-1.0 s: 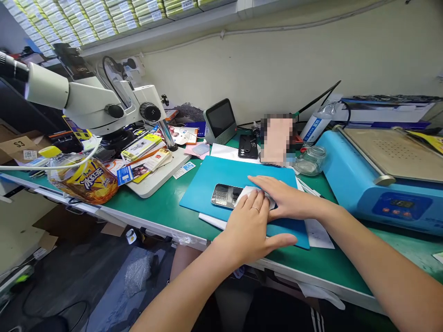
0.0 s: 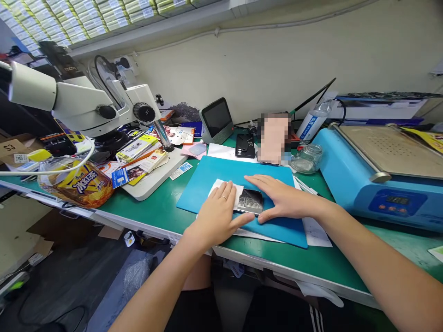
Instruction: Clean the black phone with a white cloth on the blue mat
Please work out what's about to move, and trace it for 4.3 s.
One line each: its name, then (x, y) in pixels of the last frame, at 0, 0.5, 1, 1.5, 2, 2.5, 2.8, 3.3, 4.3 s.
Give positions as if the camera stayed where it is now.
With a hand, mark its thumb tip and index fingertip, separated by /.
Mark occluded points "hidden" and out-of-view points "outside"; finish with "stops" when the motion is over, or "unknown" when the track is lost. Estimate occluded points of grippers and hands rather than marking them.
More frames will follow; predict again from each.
white cleaning cloth: (226, 194) (226, 196) (243, 202) (249, 198) (239, 195) (224, 193) (247, 198) (246, 196) (240, 205)
left hand: (255, 216)/(238, 187) (252, 223)/(238, 191) (272, 239)/(253, 199) (292, 242)/(262, 196) (277, 228)/(249, 191) (256, 217)/(233, 186) (290, 244)/(261, 198) (286, 231)/(257, 191) (273, 249)/(250, 203)

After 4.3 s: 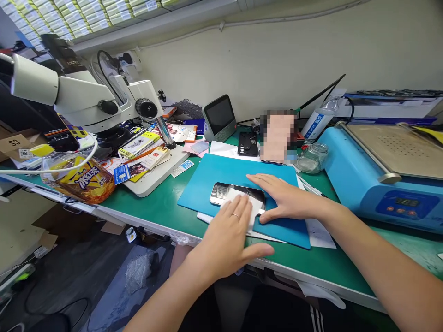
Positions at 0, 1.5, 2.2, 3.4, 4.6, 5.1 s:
white cleaning cloth: (242, 204) (223, 195) (226, 199) (250, 199) (254, 197) (221, 192)
left hand: (275, 249)/(252, 202) (248, 217)/(231, 189) (253, 228)/(235, 194) (302, 249)/(267, 199) (296, 235)/(269, 194) (243, 212)/(229, 186)

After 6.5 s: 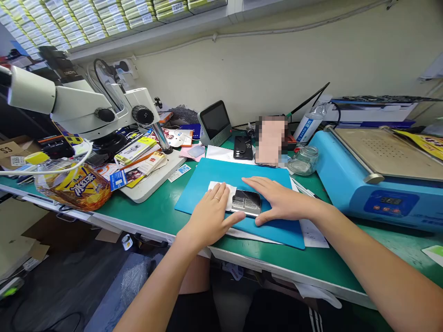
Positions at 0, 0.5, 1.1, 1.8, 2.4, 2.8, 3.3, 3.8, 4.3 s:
white cleaning cloth: (221, 195) (232, 205) (243, 203) (235, 203) (231, 205) (235, 195) (222, 202) (247, 201) (245, 198)
left hand: (246, 213)/(230, 188) (259, 241)/(241, 201) (274, 243)/(253, 201) (262, 233)/(245, 198) (256, 238)/(242, 201) (272, 222)/(246, 189) (253, 231)/(230, 196) (290, 246)/(260, 200) (285, 235)/(256, 195)

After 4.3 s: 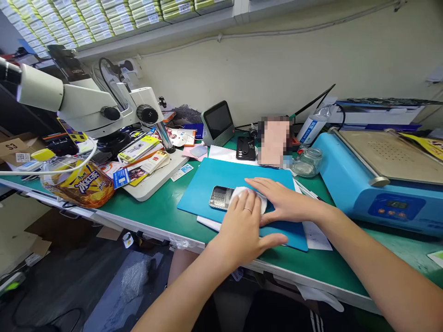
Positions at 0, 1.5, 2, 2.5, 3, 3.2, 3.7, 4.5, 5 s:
white cleaning cloth: (248, 198) (249, 199) (226, 195) (232, 204) (251, 199) (248, 204) (239, 195) (248, 198) (221, 197)
left hand: (289, 237)/(259, 196) (295, 238)/(263, 196) (261, 217)/(236, 188) (266, 237)/(242, 199) (294, 236)/(265, 194) (284, 247)/(261, 204) (276, 225)/(250, 191) (288, 235)/(261, 198) (250, 220)/(231, 192)

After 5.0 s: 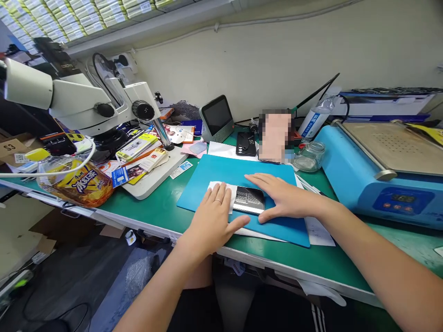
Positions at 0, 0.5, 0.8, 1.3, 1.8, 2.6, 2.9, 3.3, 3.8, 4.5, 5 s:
white cleaning cloth: (221, 195) (242, 203) (234, 191) (228, 201) (249, 202) (245, 203) (228, 190) (237, 203) (251, 198) (241, 196) (222, 191)
left hand: (250, 217)/(232, 189) (276, 248)/(251, 201) (272, 217)/(245, 185) (257, 232)/(239, 197) (296, 252)/(263, 201) (278, 247)/(256, 202) (260, 209)/(239, 183) (268, 240)/(246, 199) (300, 237)/(268, 194) (284, 230)/(253, 190) (250, 209)/(231, 182)
right hand: (256, 221)/(243, 176) (257, 221)/(243, 176) (257, 218)/(244, 176) (257, 222)/(242, 175) (256, 220)/(243, 178) (257, 221)/(244, 176) (257, 220)/(243, 176) (257, 222)/(244, 177) (256, 216)/(243, 176) (256, 219)/(244, 188) (256, 220)/(246, 188)

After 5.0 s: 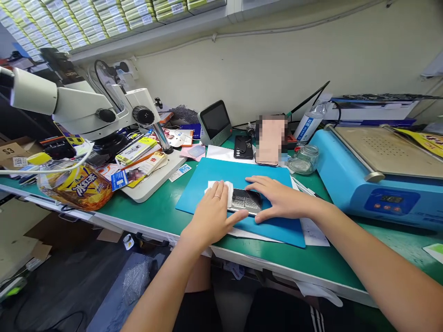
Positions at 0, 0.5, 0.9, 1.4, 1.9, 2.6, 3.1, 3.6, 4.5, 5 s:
white cleaning cloth: (219, 193) (234, 204) (249, 196) (224, 193) (232, 202) (231, 204) (248, 198) (230, 194) (250, 198) (214, 195)
left hand: (247, 211)/(228, 185) (269, 238)/(243, 200) (294, 227)/(259, 189) (254, 211)/(233, 186) (263, 238)/(241, 198) (257, 238)/(240, 201) (292, 241)/(260, 196) (270, 223)/(241, 188) (298, 238)/(267, 194) (239, 215)/(221, 188)
right hand: (253, 222)/(243, 190) (254, 223)/(241, 179) (253, 217)/(241, 179) (254, 223)/(241, 178) (254, 224)/(241, 178) (254, 222)/(241, 178) (254, 220)/(241, 178) (254, 222)/(240, 178) (254, 219)/(240, 178) (253, 221)/(240, 186)

